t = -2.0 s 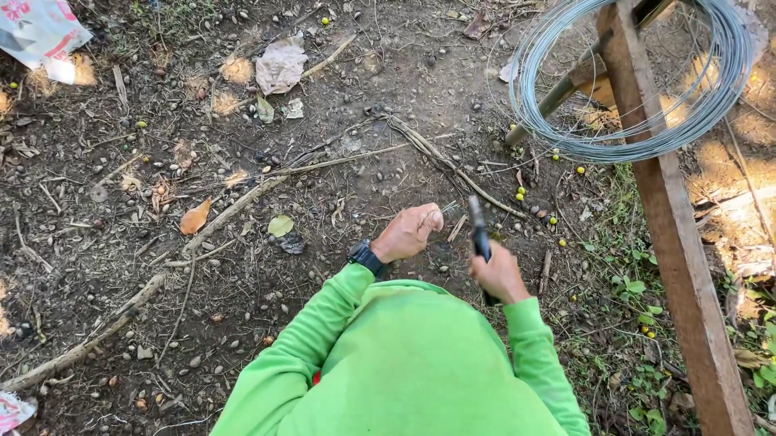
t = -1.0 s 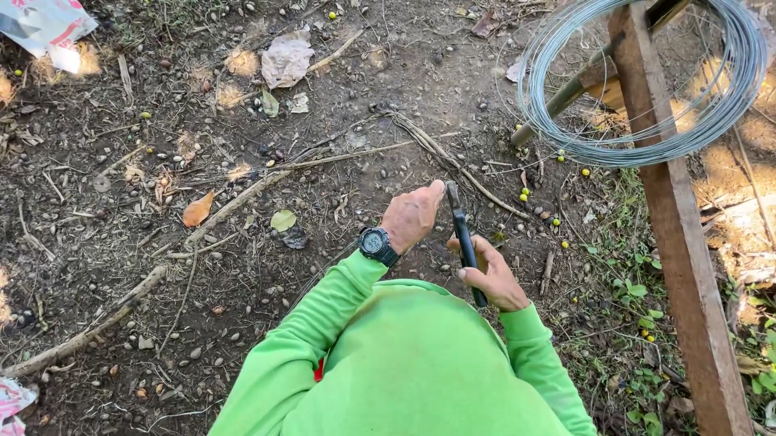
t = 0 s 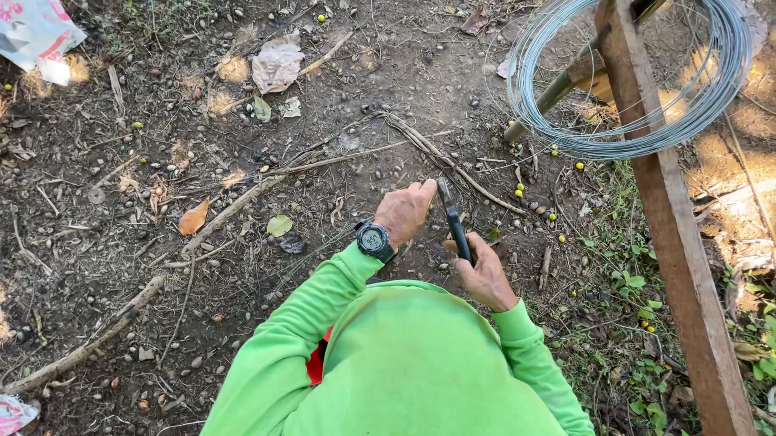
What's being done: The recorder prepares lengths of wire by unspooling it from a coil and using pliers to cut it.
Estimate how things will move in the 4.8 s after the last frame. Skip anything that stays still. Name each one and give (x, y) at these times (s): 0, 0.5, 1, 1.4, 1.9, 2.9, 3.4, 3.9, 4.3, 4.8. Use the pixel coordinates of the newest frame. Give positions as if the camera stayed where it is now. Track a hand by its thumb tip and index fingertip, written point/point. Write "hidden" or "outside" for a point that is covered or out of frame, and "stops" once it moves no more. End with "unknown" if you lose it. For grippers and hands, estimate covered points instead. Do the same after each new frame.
black-handled pliers: (456, 228) (457, 230) (458, 229) (458, 228) (459, 233) (466, 230) (480, 237) (482, 223) (448, 194) (416, 150)
bundle of thin wire strands: (333, 240) (316, 250) hidden hidden hidden (339, 235) (321, 267) (301, 301) (287, 281) (264, 204)
left hand: (427, 199)/(426, 192) (427, 200)/(425, 195) (434, 195)/(434, 192) (436, 190)/(431, 197) (444, 200)/(438, 204) (448, 196)/(445, 197) (449, 173)/(454, 178) (448, 198)/(449, 191) (412, 185)/(411, 185) (376, 124)/(377, 122)
right hand: (455, 261)/(450, 247) (452, 255)/(456, 252) (457, 254)/(463, 249) (455, 256)/(457, 254) (455, 257)/(458, 235) (465, 254)/(465, 243) (473, 262)/(472, 234) (475, 250)/(482, 211) (447, 219)/(446, 199) (412, 165)/(412, 159)

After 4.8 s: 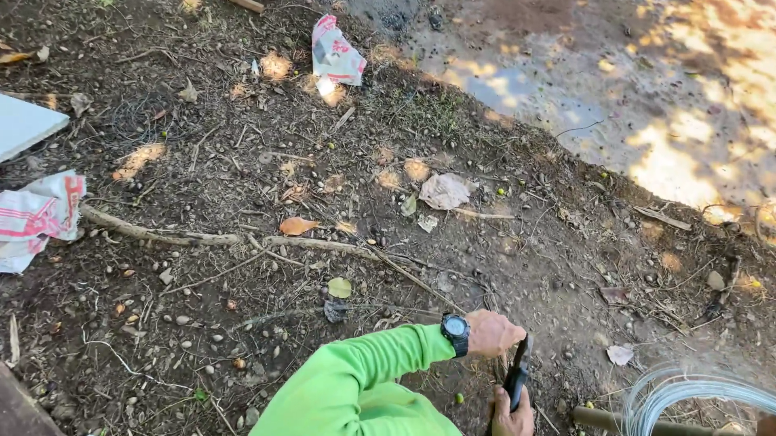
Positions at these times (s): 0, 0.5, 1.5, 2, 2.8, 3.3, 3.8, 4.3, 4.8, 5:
black-handled pliers: (515, 379) (527, 365) (607, 369) (651, 394) (605, 348) (596, 361) (629, 390) (665, 418) outside (646, 431)
bundle of thin wire strands: (376, 308) (413, 278) (523, 267) (543, 253) (494, 218) (481, 281) (489, 287) (524, 324) (530, 326) (516, 303)
left hand: (513, 343)/(514, 340) (520, 299)/(518, 302) (576, 331)/(572, 321) (517, 221)/(505, 212) (560, 288)/(561, 272) (526, 303)/(509, 304) (464, 300)/(447, 292) (521, 337)/(530, 315) (522, 296)/(527, 329) (481, 261)/(483, 285)
right hand: (503, 387)/(506, 381) (519, 390)/(526, 363) (597, 348)/(589, 351) (647, 374)/(642, 378) (592, 339)/(594, 337) (580, 348)/(589, 344) (607, 369)/(621, 367) (640, 408)/(658, 397) (660, 431)/(672, 427) (627, 417)/(638, 418)

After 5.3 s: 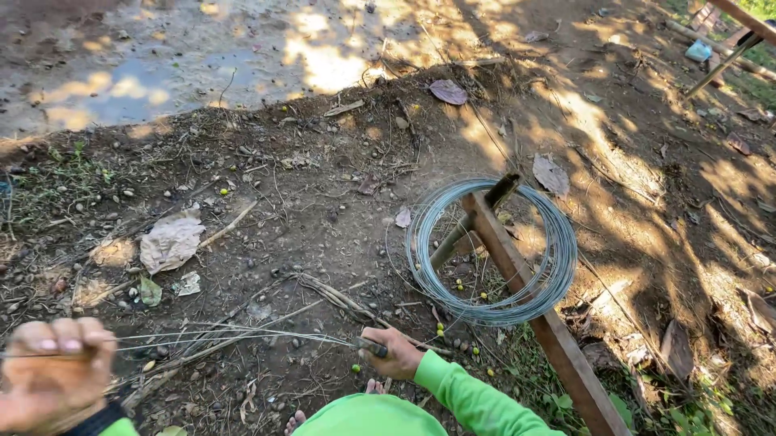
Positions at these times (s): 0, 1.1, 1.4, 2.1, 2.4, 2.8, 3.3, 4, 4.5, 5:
black-handled pliers: (376, 349) (352, 328) (357, 314) (375, 242) (397, 190) (352, 188) (345, 177) (361, 177) (375, 178) (373, 181)
bundle of thin wire strands: (164, 338) (205, 268) (214, 270) (224, 264) (262, 257) (228, 246) (210, 241) (222, 262) (273, 251) (226, 251)
left hand: outside/(59, 364) (244, 270)/(224, 299) (235, 283)/(202, 282) (239, 268)/(218, 254) (249, 276)/(230, 274) (224, 255)/(215, 271) (200, 258)/(185, 249) (174, 313)/(166, 334) (190, 313)/(187, 305) (163, 304)/(154, 307)
right hand: (365, 353)/(372, 354) (348, 336)/(343, 321) (346, 326)/(350, 327) (362, 220)/(366, 225) (375, 187)/(374, 185) (340, 156)/(341, 165) (361, 158)/(349, 170) (367, 146)/(359, 160) (389, 155)/(383, 168) (373, 147)/(364, 158)

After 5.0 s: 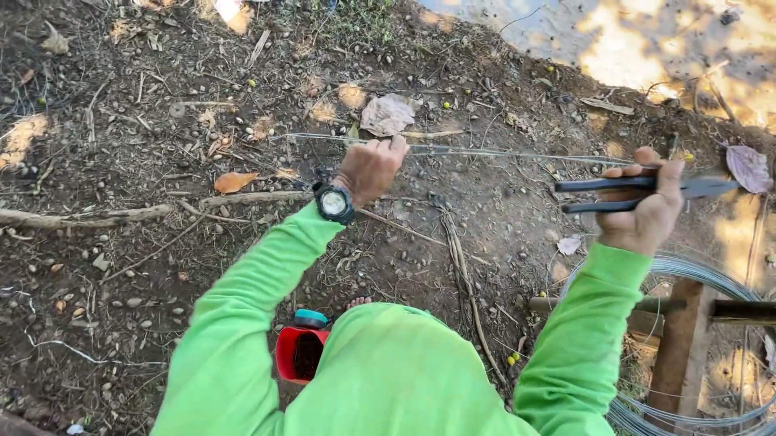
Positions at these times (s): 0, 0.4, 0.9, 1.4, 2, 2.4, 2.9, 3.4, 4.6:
black-handled pliers: (649, 193) (642, 191) (671, 197) (635, 200) (706, 184) (725, 194) (640, 187) (644, 199) (617, 214)
bundle of thin wire strands: (473, 151) (488, 144) (540, 192) (496, 192) (498, 190) (506, 177) (488, 155) (465, 202) (460, 189)
left hand: (402, 153)/(393, 151) (398, 152)/(402, 135) (441, 223)/(441, 236) (464, 195)/(467, 182) (443, 190)/(434, 193) (439, 179)/(419, 188) (402, 141)/(385, 140) (389, 209)/(364, 212) (385, 181)/(364, 187)
right hand: (688, 162)/(664, 166) (681, 175)/(655, 169) (722, 190)/(686, 195) (642, 170)/(632, 176) (695, 157)/(696, 161) (723, 163)/(730, 171) (686, 170)/(662, 168) (675, 179)/(650, 185) (645, 191)/(630, 193)

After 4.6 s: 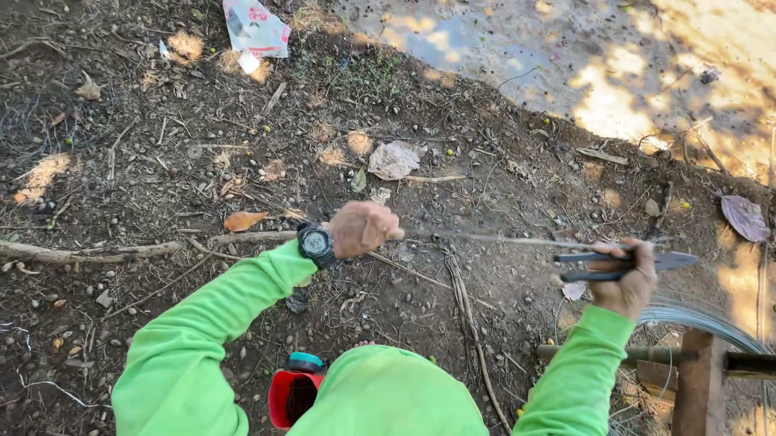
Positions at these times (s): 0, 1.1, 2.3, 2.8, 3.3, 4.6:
black-handled pliers: (624, 265) (762, 287) (742, 254) (736, 257) (725, 264) (619, 275)
bundle of thin wire strands: (473, 237) (530, 258) (531, 246) (527, 254) (527, 240) (440, 243)
left hand: (402, 229)/(382, 234) (405, 247)/(375, 262) (410, 262)/(389, 281) (423, 266)/(402, 273) (399, 252)/(396, 261) (403, 246)/(405, 253)
right hand: (651, 243)/(636, 245) outside/(773, 277) outside/(774, 236) (745, 227)/(738, 235) (729, 239)/(726, 240) (613, 259)/(615, 260)

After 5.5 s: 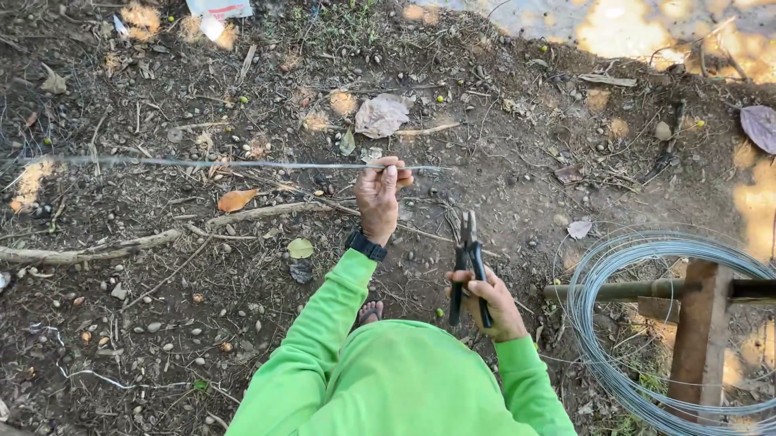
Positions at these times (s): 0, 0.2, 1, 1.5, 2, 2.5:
black-handled pliers: (469, 264) (458, 244) (445, 235) (461, 266) (542, 317) (534, 330)
bundle of thin wire strands: (236, 163) (237, 170) (232, 183) (294, 157) (343, 148) (386, 232)
left hand: (394, 167)/(397, 160) (392, 172)/(396, 164) (401, 181)/(406, 176) (365, 177)/(368, 171) (341, 184)/(346, 187) (354, 275)/(352, 276)
right hand: (471, 284)/(466, 274) (463, 267)/(453, 249) (445, 253)/(440, 242) (455, 296)/(456, 290) (526, 308)/(550, 295) (535, 310)/(533, 307)

